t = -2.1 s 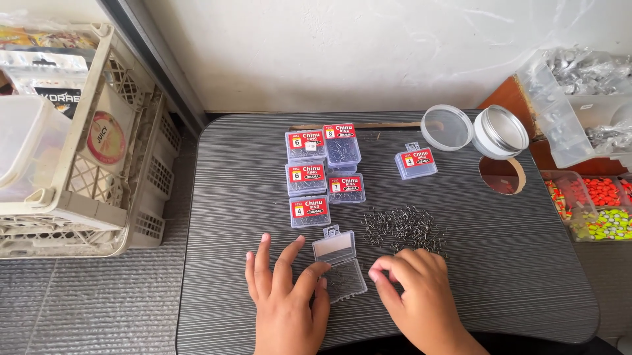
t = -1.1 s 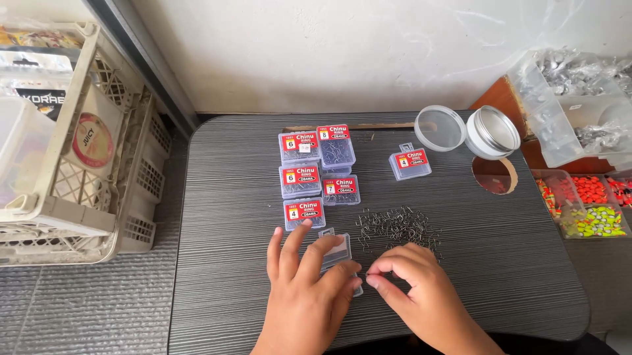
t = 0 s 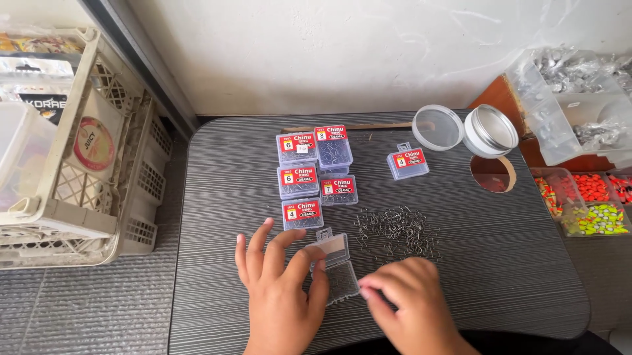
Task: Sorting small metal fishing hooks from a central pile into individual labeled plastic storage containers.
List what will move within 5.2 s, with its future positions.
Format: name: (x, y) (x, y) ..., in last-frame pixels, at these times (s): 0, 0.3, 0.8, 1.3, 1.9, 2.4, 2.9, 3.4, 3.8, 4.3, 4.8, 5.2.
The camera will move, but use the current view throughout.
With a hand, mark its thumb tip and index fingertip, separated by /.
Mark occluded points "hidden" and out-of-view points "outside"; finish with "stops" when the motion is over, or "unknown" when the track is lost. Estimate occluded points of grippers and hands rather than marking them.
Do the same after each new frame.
small metal fishing hook: hidden hidden (372, 258) (357, 282) hidden hidden hidden hidden hidden hidden hidden hidden
small metal fishing hook: hidden hidden hidden hidden hidden hidden (377, 252) (377, 248) (371, 260) (356, 272) (386, 257) (350, 282)
left hand: (319, 265)/(321, 253) (318, 264)/(321, 255) (332, 271)/(329, 262) (356, 285)/(349, 279) (342, 285)/(339, 276) (342, 281)/(340, 272) (341, 280)/(339, 271) (340, 280)/(340, 271) (349, 277)/(344, 269) (344, 277)/(341, 278) (335, 276)/(333, 275) (318, 264)/(317, 260)
right hand: (365, 289)/(364, 286) (375, 262)/(371, 255) (372, 263)/(377, 261) (360, 281)/(365, 279) (382, 248)/(365, 230) (362, 269)/(372, 253) (382, 258)/(382, 259) (383, 251)/(380, 251) (375, 263)/(373, 265) (361, 272)/(360, 277) (391, 261)/(388, 263) (358, 286)/(351, 280)

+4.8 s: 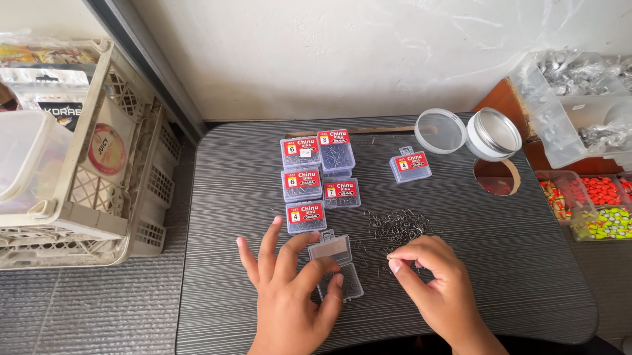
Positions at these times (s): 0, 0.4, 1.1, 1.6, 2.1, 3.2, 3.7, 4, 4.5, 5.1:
small metal fishing hook: (387, 258) (352, 282) hidden hidden hidden hidden hidden hidden hidden hidden
small metal fishing hook: hidden hidden hidden hidden hidden hidden hidden hidden (388, 270) (373, 285)
left hand: (336, 276)/(335, 275) (320, 265)/(319, 260) (321, 264)/(320, 259) (321, 264)/(321, 258) (322, 265)/(321, 260) (321, 264)/(321, 259) (321, 264)/(322, 258) (329, 269)/(326, 261) (332, 268)/(329, 261) (363, 285)/(369, 284)
right hand: (392, 262)/(389, 263) (360, 286)/(352, 280) (368, 279)/(374, 279) (377, 265)/(375, 260) (371, 261)/(375, 262) (356, 262)/(361, 258) (359, 270)/(361, 272) (400, 262)/(393, 253) (390, 272)/(394, 273) (379, 284)/(382, 288)

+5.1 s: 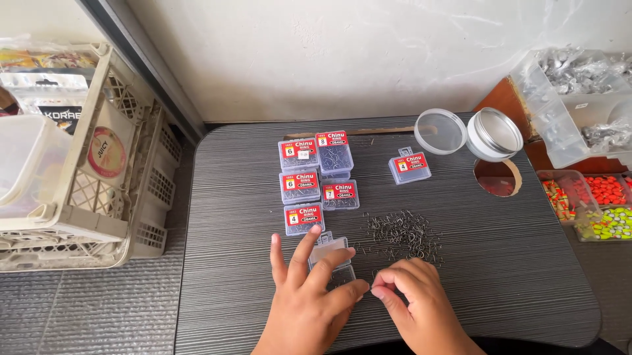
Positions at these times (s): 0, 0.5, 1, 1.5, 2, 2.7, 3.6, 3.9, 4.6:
small metal fishing hook: (370, 288) (355, 285) hidden hidden hidden hidden hidden hidden hidden
left hand: (359, 288)/(365, 287) (352, 281)/(345, 284) (334, 286)/(334, 289) (334, 286)/(333, 287) (331, 280)/(333, 280) (323, 270)/(325, 267) stops
right hand: (376, 287)/(379, 291) (363, 296)/(366, 283) (358, 283)/(360, 286) (367, 278)/(365, 268) (381, 288)/(387, 285) (359, 290)/(365, 290) (374, 262)/(380, 266) (381, 264)/(375, 254) (396, 273)/(379, 264)

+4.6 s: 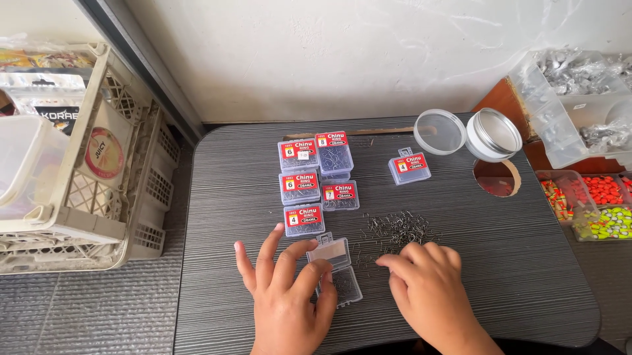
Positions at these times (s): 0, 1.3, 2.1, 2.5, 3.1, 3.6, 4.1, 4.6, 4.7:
small metal fishing hook: hidden hidden hidden hidden (369, 260) (363, 285) hidden hidden hidden
right hand: (396, 273)/(379, 265) (381, 277)/(383, 276) (377, 263)/(375, 259) (373, 284)/(374, 282) (373, 264)/(374, 261) (367, 287)/(367, 287) (368, 265)/(368, 263) (367, 264)/(358, 254) (364, 265)/(363, 259)

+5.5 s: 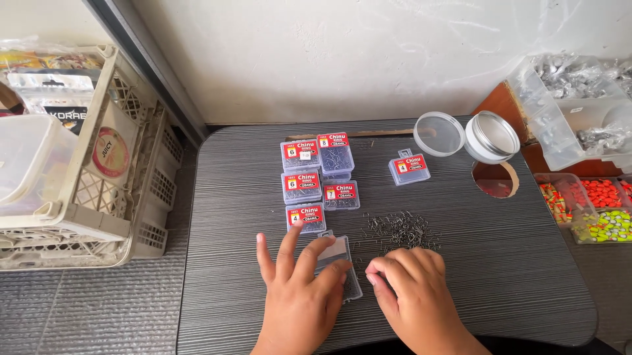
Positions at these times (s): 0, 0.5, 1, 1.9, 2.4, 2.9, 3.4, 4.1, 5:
left hand: (342, 272)/(348, 266) (324, 268)/(331, 261) (351, 245)/(354, 226) (342, 226)/(342, 219) (354, 248)/(354, 243) (357, 257)/(354, 251) (359, 269)/(369, 249) (352, 238)/(364, 214) (367, 244)/(369, 250)
right hand: (373, 275)/(373, 275) (366, 286)/(366, 286) (366, 254)/(360, 258) (400, 251)/(388, 233) (392, 264)/(371, 250) (394, 267)/(373, 254) (370, 258)/(376, 246) (375, 254)/(370, 243) (386, 252)/(385, 251)

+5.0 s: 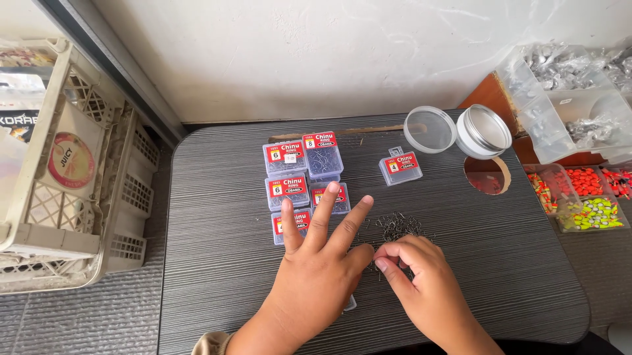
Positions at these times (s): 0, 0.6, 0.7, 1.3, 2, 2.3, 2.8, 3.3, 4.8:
small metal fishing hook: (375, 259) (351, 288) (345, 288) hidden hidden hidden hidden hidden hidden
small metal fishing hook: hidden hidden hidden hidden hidden (372, 274) (375, 274) (343, 293) hidden
left hand: (359, 256)/(361, 263) (338, 245)/(336, 254) (339, 241)/(329, 250) (333, 297)/(331, 299) (338, 277)/(330, 277) (340, 273)/(333, 272) (364, 280)/(361, 270) (336, 297)/(330, 292) (314, 255)/(312, 256)
right hand: (379, 261)/(378, 260) (356, 285)/(356, 286) (351, 292)/(347, 287) (398, 264)/(394, 258) (374, 279)/(375, 270) (377, 279)/(376, 281) (379, 278)/(379, 278) (347, 294)/(352, 295) (365, 279)/(367, 275)

